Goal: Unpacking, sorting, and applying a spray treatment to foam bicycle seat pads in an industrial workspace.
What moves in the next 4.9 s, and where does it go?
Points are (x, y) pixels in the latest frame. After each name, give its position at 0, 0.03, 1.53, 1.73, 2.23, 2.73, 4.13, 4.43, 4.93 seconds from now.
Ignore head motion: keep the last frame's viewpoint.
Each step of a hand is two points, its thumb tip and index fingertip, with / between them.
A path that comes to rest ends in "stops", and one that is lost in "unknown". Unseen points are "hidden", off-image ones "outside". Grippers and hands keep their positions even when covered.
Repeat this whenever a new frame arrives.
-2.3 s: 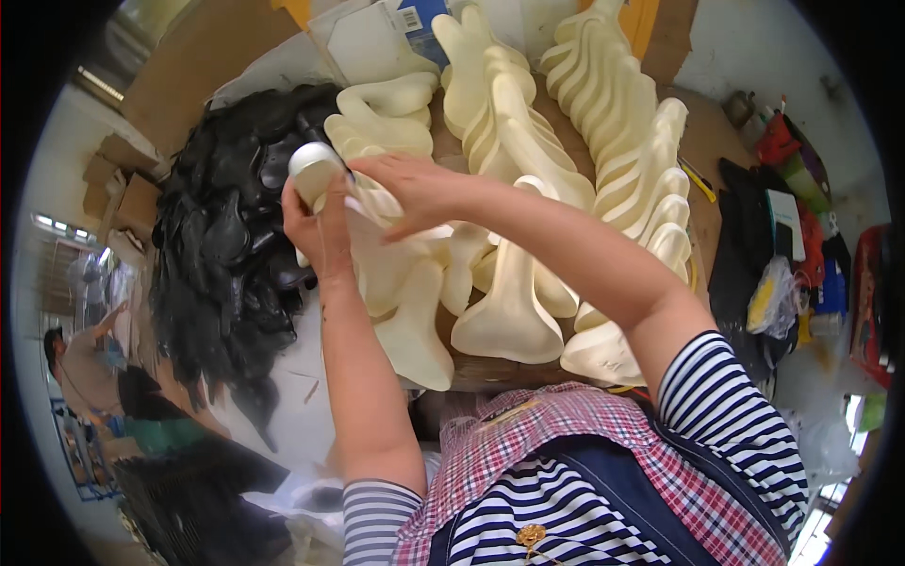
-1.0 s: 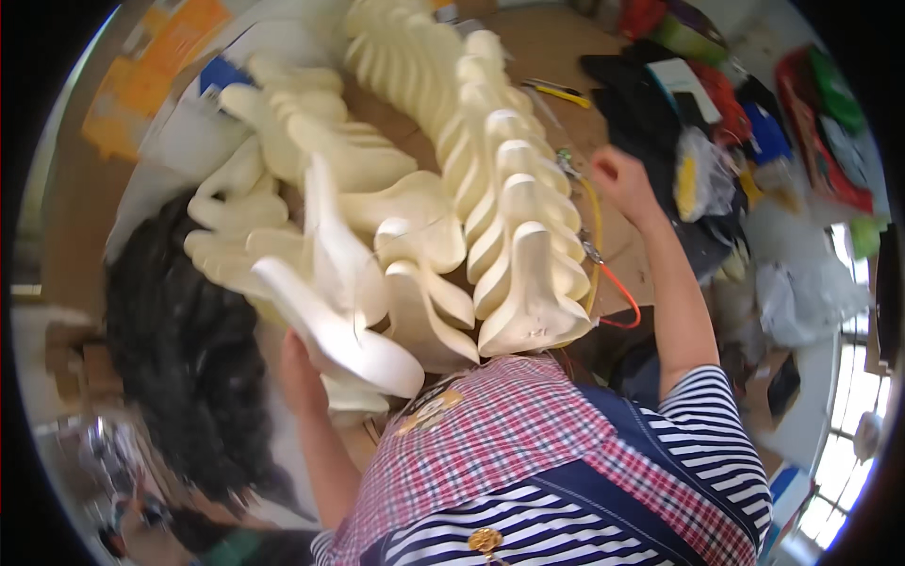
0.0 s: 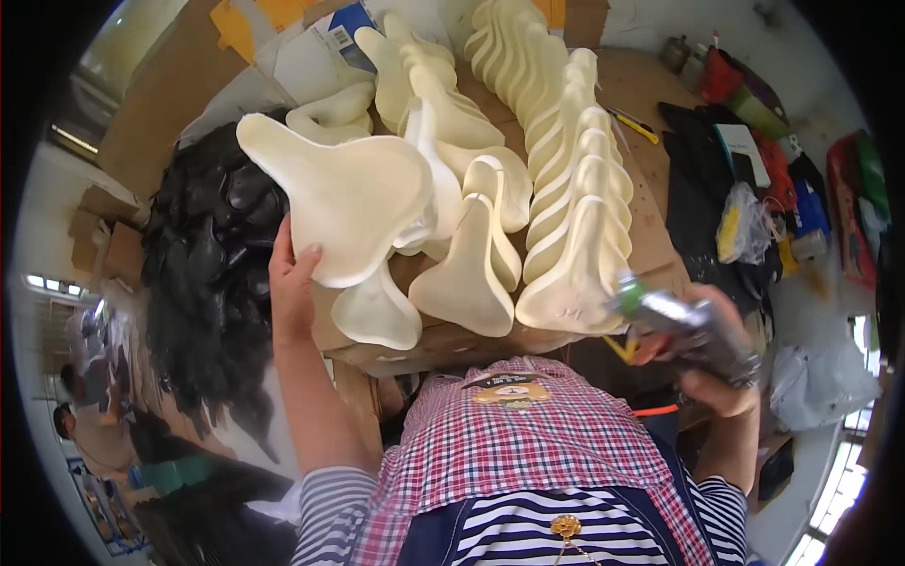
metal spray gun with green nozzle: (686, 328) (664, 345) (425, 439) (449, 449) (480, 454) (480, 463) (538, 498) (545, 497) (606, 473)
cream foam seat pad: (346, 198) (345, 196) (153, 358) stops
cream foam seat pad: (376, 311) (376, 311) (370, 276) (307, 224) (158, 319) stops
cream foam seat pad: (437, 184) (437, 184) (437, 184) (437, 184) (444, 186) (397, 189) (185, 193) stops
cream foam seat pad: hidden hidden (353, 179) (353, 179) (353, 179) (353, 179) (108, 286) (127, 306) (127, 306)
cream foam seat pad: (464, 280) (464, 280) (464, 280) (464, 280) (464, 280) (464, 280) (464, 280) (471, 252) (163, 199)
left hand: (315, 250)/(300, 213) (317, 247)/(302, 208) (342, 310)/(336, 287) (289, 274)/(285, 257) (413, 208)/(404, 206) (361, 228)/(354, 226) (410, 218)/(406, 181) (458, 241)/(465, 206) (348, 197)/(347, 177)
right hand: (690, 363)/(692, 270) (659, 399)/(659, 295) (414, 479)/(432, 402) (436, 493)/(474, 405) (458, 499)/(505, 416) (457, 506)/(531, 415) (510, 525)/(549, 473) (514, 518)/(558, 473) (577, 513)/(628, 440)

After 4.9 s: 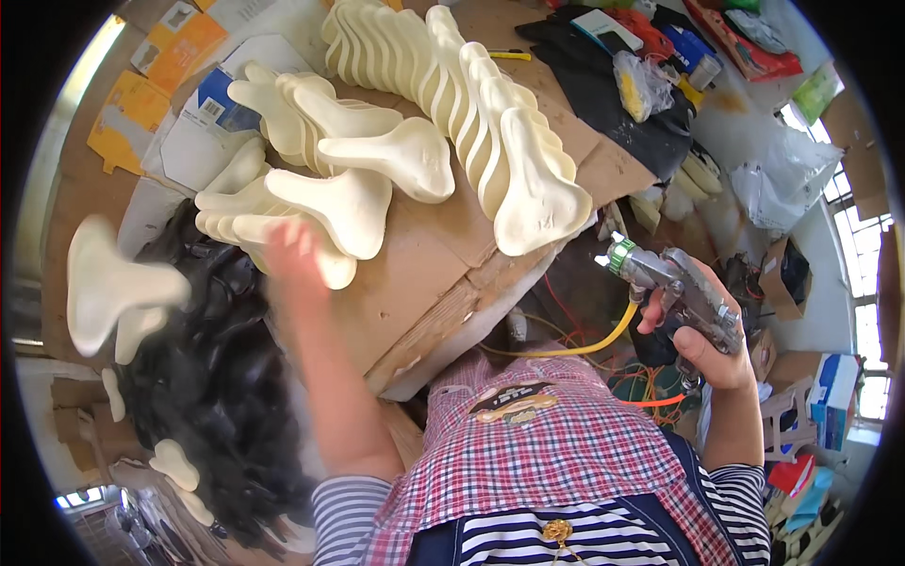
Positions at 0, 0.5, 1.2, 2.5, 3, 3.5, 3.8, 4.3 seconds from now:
metal spray gun with green nozzle: (676, 287) (653, 182) (614, 127) (415, 196) (366, 210) (364, 217) (306, 218) (303, 219)
cream foam seat pad: (113, 286) (89, 296) hidden hidden hidden hidden hidden hidden
cream foam seat pad: (403, 156) (381, 174) hidden hidden hidden hidden hidden hidden
cream foam seat pad: (318, 252) (318, 252) (318, 252) (81, 374) hidden hidden hidden hidden
cream foam seat pad: hidden hidden hidden (296, 239) (81, 291) hidden hidden hidden
cream foam seat pad: hidden hidden hidden hidden (276, 236) (105, 292) (112, 343) (112, 343)
cream foam seat pad: hidden hidden hidden hidden hidden (241, 229) (261, 235) hidden
cream foam seat pad: hidden hidden hidden hidden (238, 199) (238, 199) (238, 199) (273, 228)
left hand: (288, 235)/(277, 222) (388, 225)/(366, 205) (354, 241)/(326, 239) (306, 273)/(299, 277) (215, 283)/(217, 283) (144, 298)/(147, 280) (275, 267)/(269, 267) (283, 256)/(268, 250)
right hand: (681, 341)/(668, 257) (663, 223)/(632, 166) (630, 180)/(584, 112) (443, 248)/(396, 175) (379, 251)/(352, 196) (365, 252)/(351, 207) (318, 265)/(299, 198) (303, 251)/(295, 208)

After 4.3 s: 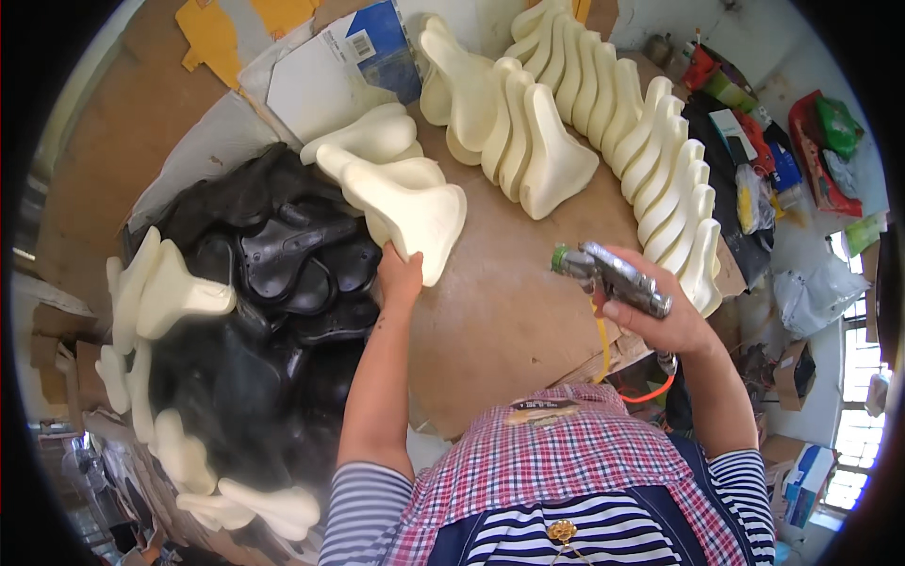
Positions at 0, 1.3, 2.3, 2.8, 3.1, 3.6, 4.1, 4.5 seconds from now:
metal spray gun with green nozzle: (612, 276) (601, 241) (607, 205) (635, 191) (739, 288) (781, 335) (788, 292) (742, 267)
cream foam seat pad: (368, 134) (368, 117) (123, 181) (127, 188) hidden hidden hidden hidden
cream foam seat pad: hidden (387, 154) (387, 154) (376, 165) (140, 217) hidden hidden hidden
cream foam seat pad: (554, 161) (554, 161) (554, 161) (554, 161) (554, 161) (562, 157) (164, 177) (178, 183)
cream foam seat pad: hidden (524, 141) (524, 141) (524, 141) (524, 141) (524, 141) (524, 141) (455, 95)
left hand: (423, 255)/(398, 239) (381, 151)/(376, 118) (344, 171)/(340, 179) (353, 205)/(343, 198) (258, 219)/(261, 213) (529, 191)/(520, 192) (496, 183)/(476, 172) (437, 143)/(423, 139)
right hand: (607, 312)/(595, 255) (595, 274)/(588, 216) (607, 248)/(592, 187) (639, 247)/(620, 172) (745, 343)/(737, 262) (776, 371)/(776, 311) (788, 329)/(785, 272) (741, 296)/(737, 251)

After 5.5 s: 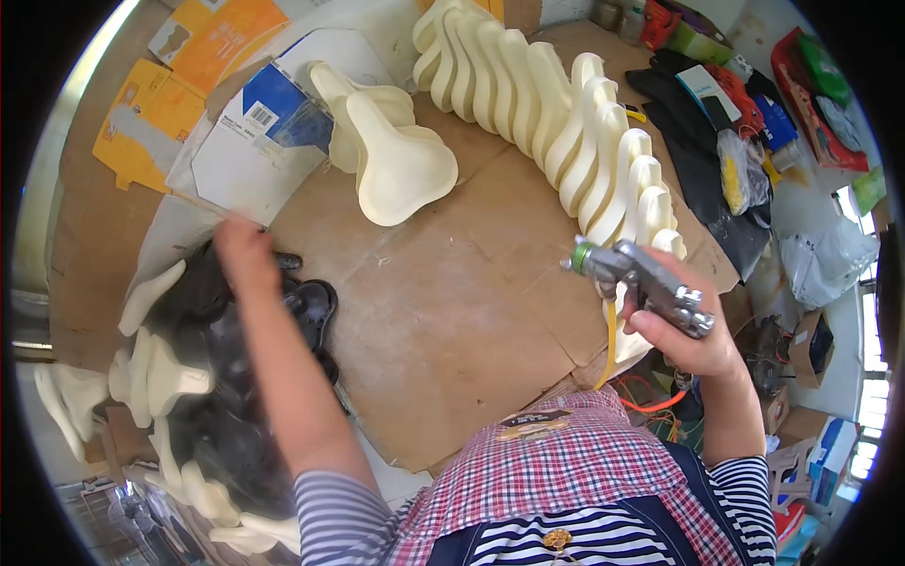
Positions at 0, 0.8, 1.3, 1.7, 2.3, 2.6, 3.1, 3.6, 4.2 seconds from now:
metal spray gun with green nozzle: (643, 282) (633, 243) (598, 217) (575, 227) (569, 194) (540, 231) (506, 331) (718, 486) (756, 485)
cream foam seat pad: (400, 170) (373, 141) (72, 277) hidden hidden hidden hidden hidden hidden
cream foam seat pad: hidden hidden hidden hidden (379, 95) (393, 129) (47, 374) hidden hidden
left hand: (255, 219)/(250, 212) (360, 186)/(356, 179) (101, 310)/(98, 294) (336, 152)/(326, 148) (322, 153)/(320, 148) (351, 132)/(341, 123) (97, 354)/(106, 343) (542, 304)/(537, 291) (617, 323)/(603, 298)
right hand: (640, 320)/(633, 254) (633, 289)/(627, 216) (601, 267)/(592, 200) (572, 266)/(566, 198) (563, 229)/(557, 177) (539, 266)/(526, 215) (515, 364)/(489, 315) (700, 516)/(718, 468) (744, 507)/(759, 470)

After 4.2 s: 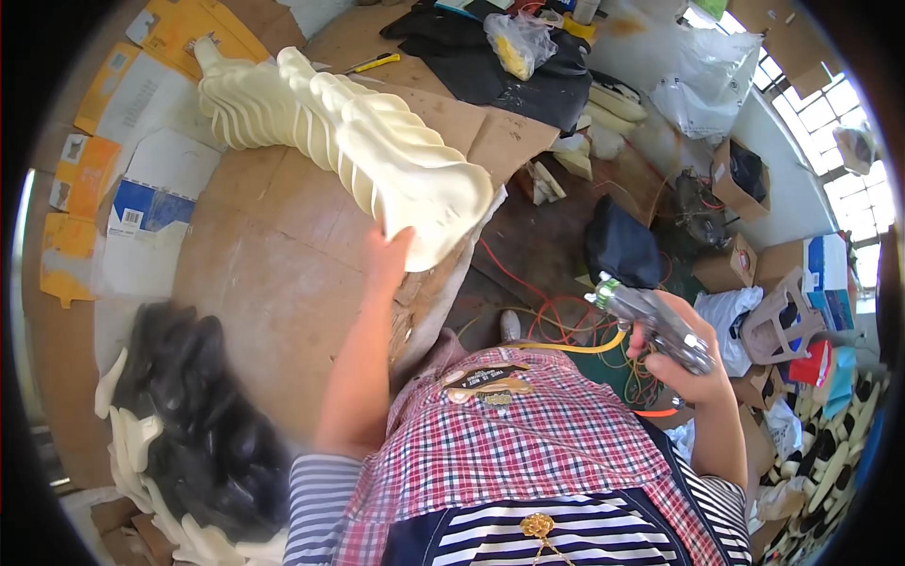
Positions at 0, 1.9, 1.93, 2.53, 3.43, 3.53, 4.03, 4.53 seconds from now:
metal spray gun with green nozzle: (653, 320) (627, 191) (625, 195) (575, 167) (575, 71) (549, 93) (445, 93) (515, 94)
cream foam seat pad: hidden hidden hidden (342, 95) (297, 65) hidden hidden hidden
cream foam seat pad: hidden hidden hidden hidden (364, 108) (346, 117) (48, 357) hidden
left hand: (403, 231)/(386, 217) (346, 171)/(336, 165) (353, 166)/(344, 160) (103, 331)/(100, 323) (293, 156)/(287, 151) (326, 153)/(317, 149) (72, 398)/(80, 388) (268, 188)/(258, 190)
right hand: (651, 358)/(647, 297) (633, 224)/(613, 177) (628, 228)/(607, 181) (575, 204)/(555, 153) (576, 94)/(556, 61) (554, 112)/(535, 87) (459, 109)/(434, 93) (514, 114)/(498, 93)

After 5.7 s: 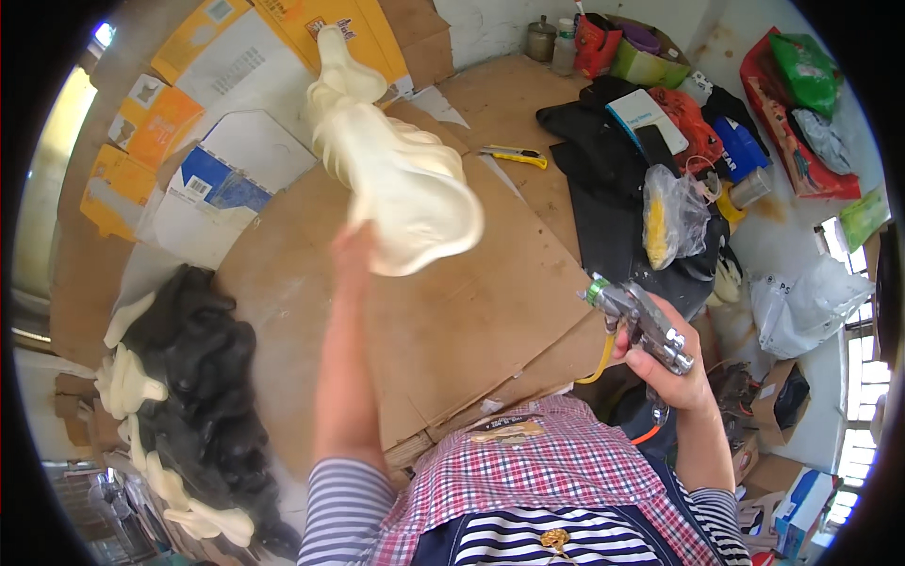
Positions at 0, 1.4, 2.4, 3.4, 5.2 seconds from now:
metal spray gun with green nozzle: (641, 320) (626, 309) (624, 315) (544, 218) (493, 227)
left hand: (369, 228)/(369, 222) (374, 189)/(368, 186) (326, 200)/(319, 193) (349, 167)/(349, 163) (296, 176)/(300, 188)
right hand: (631, 359)/(632, 298) (616, 350)/(619, 280) (614, 364)/(619, 283) (536, 251)/(539, 198) (487, 260)/(486, 215)

